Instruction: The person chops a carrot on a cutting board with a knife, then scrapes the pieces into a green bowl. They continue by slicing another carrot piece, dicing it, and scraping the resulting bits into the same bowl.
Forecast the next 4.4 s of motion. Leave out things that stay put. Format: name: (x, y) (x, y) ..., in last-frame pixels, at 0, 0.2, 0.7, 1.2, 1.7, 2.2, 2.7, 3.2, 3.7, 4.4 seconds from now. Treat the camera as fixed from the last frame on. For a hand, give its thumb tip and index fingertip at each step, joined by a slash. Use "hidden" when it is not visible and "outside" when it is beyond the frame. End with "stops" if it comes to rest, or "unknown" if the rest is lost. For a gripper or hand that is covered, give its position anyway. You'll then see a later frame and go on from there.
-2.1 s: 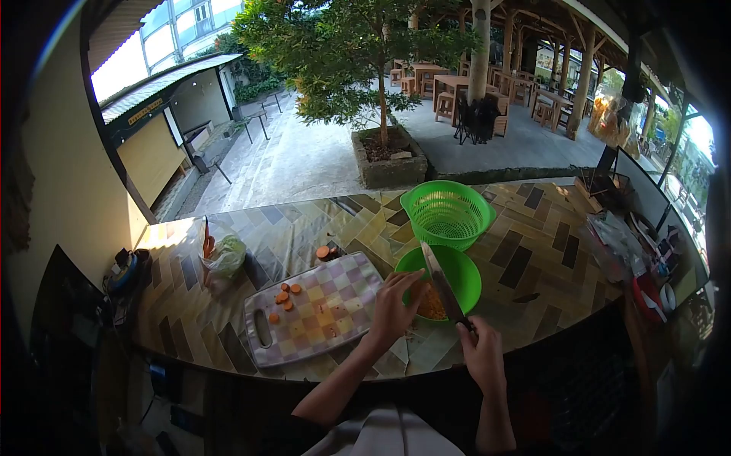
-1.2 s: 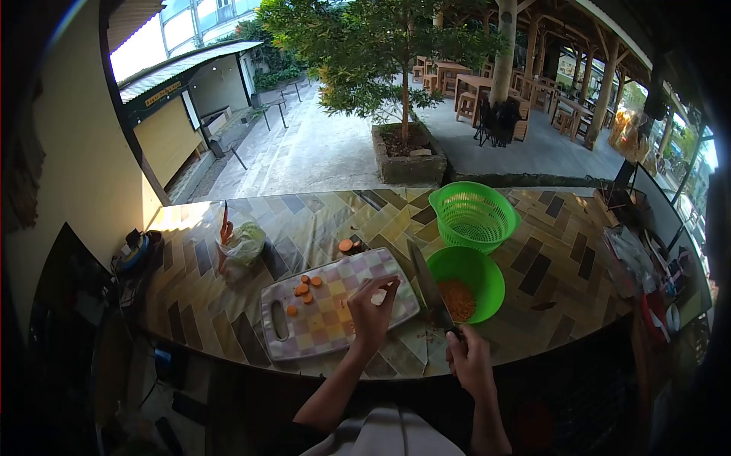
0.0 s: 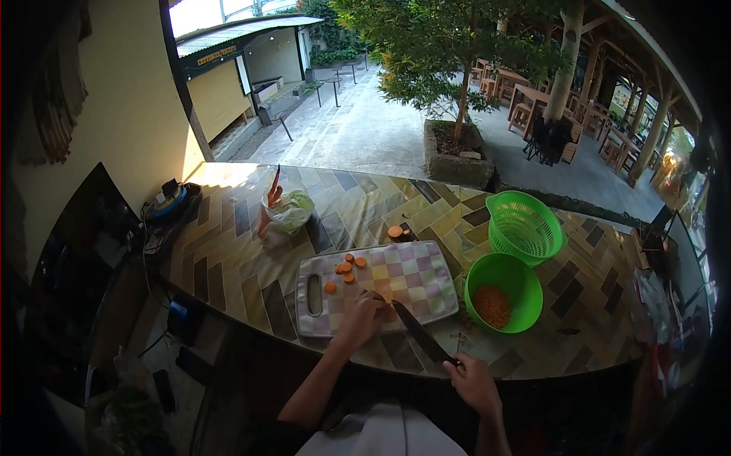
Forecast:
kitchen knife with black handle: (423, 335) (436, 327) (429, 337) (424, 323) (419, 334) (453, 327) (521, 324) (519, 317) (431, 306) (402, 298)
bunch of diced carrot bits: (386, 309) (389, 310) (390, 310) (389, 313) (386, 313) (426, 297) (506, 298) (499, 308) hidden hidden
left hand: (385, 314)/(389, 306) (383, 317)/(387, 309) (389, 320)/(390, 312) (388, 319)/(391, 312) (386, 319)/(390, 311) (431, 298)/(432, 291) (502, 295)/(507, 282) (480, 304)/(481, 295) (369, 341)/(377, 329) (347, 271)/(353, 259)
right hand: (447, 363)/(452, 365) (453, 356)/(459, 357) (455, 365)/(460, 365) (447, 353)/(452, 351) (444, 355)/(446, 360) (479, 360)/(473, 364) (532, 364)/(537, 363) (523, 360)/(526, 361) (453, 347)/(458, 344) (408, 343)/(417, 337)

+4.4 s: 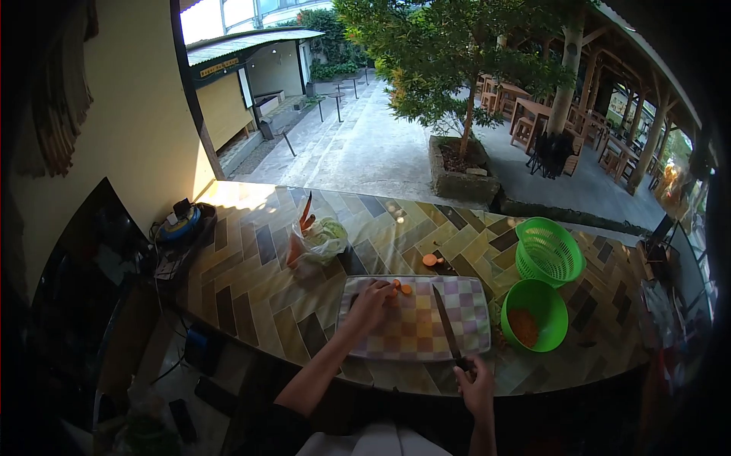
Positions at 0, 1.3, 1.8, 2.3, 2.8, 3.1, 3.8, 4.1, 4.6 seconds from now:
kitchen knife with black handle: (448, 327) (438, 328) (437, 327) (437, 329) (435, 322) (437, 328) (434, 325) (432, 317) (433, 323)
carrot piece: (387, 291) (429, 321) stops
left hand: (391, 303)/(396, 291) (429, 329)/(432, 325) stops
right hand: (456, 369)/(462, 362) (438, 362)/(446, 361) (434, 359)/(441, 359) (436, 361)/(444, 362) (434, 353)/(441, 355) (434, 359)/(441, 361) (432, 357)/(440, 359) (432, 350)/(439, 351) (434, 357)/(442, 358)

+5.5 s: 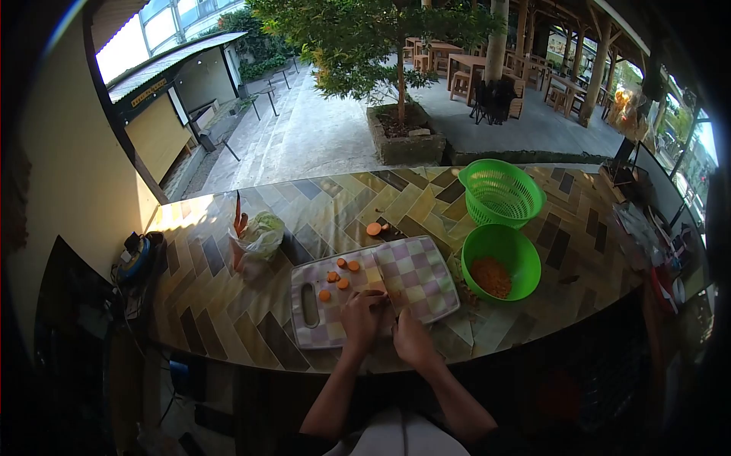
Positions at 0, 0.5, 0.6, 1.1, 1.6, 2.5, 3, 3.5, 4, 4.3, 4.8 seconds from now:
kitchen knife with black handle: (387, 294) (386, 291) (384, 291) (386, 296) (389, 302) (386, 298) (395, 302) (405, 327) (437, 297) (430, 302) (431, 303)
left hand: (385, 298)/(383, 296) (385, 299)/(385, 296) (383, 300)/(383, 296) (383, 302)/(382, 295) (381, 302)/(381, 296) (379, 302)/(381, 296) (371, 292)/(367, 281) (403, 308)/(407, 302) (392, 299)/(395, 297) (391, 303)/(393, 298) (393, 306)/(404, 299)
right hand: (392, 322)/(402, 321) (392, 323)/(403, 324) (391, 321)/(401, 321) (392, 323)/(402, 322) (393, 327)/(402, 327) (392, 323)/(401, 321) (412, 336)/(425, 322) (418, 355)/(428, 337) (445, 340)/(455, 338) (439, 343)/(449, 339) (440, 345)/(450, 341)

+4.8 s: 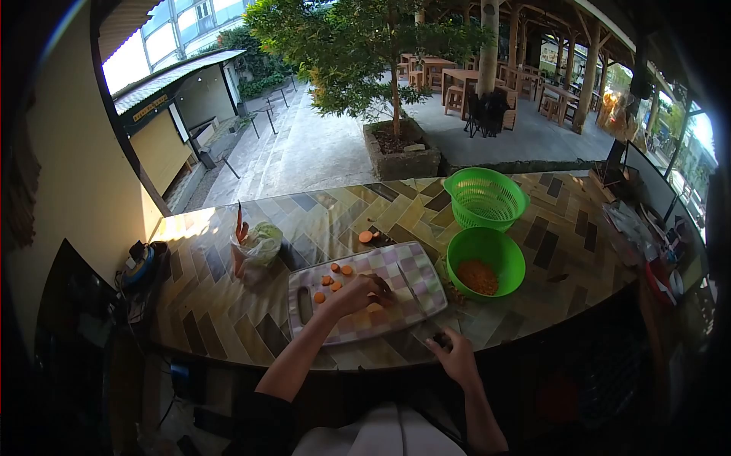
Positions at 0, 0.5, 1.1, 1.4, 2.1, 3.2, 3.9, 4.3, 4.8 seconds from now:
kitchen knife with black handle: (418, 301) (412, 324) (400, 319) (398, 317) (401, 320) (394, 322) (387, 314) (386, 310) (383, 306)
left hand: (383, 306)/(393, 299) (381, 310)/(386, 301) (367, 310)/(373, 302) (368, 311)/(372, 296) (376, 311)/(383, 303) (380, 309)/(380, 305) (367, 311)/(375, 303) (372, 309)/(375, 304) (367, 315)/(374, 306)
right hand: (428, 341)/(438, 338) (420, 349)/(427, 357) (412, 349)/(423, 347) (412, 349)/(422, 347) (408, 348)/(418, 352) (403, 352)/(414, 357) (395, 341)/(406, 347) (394, 341)/(406, 344) (392, 335)/(402, 340)

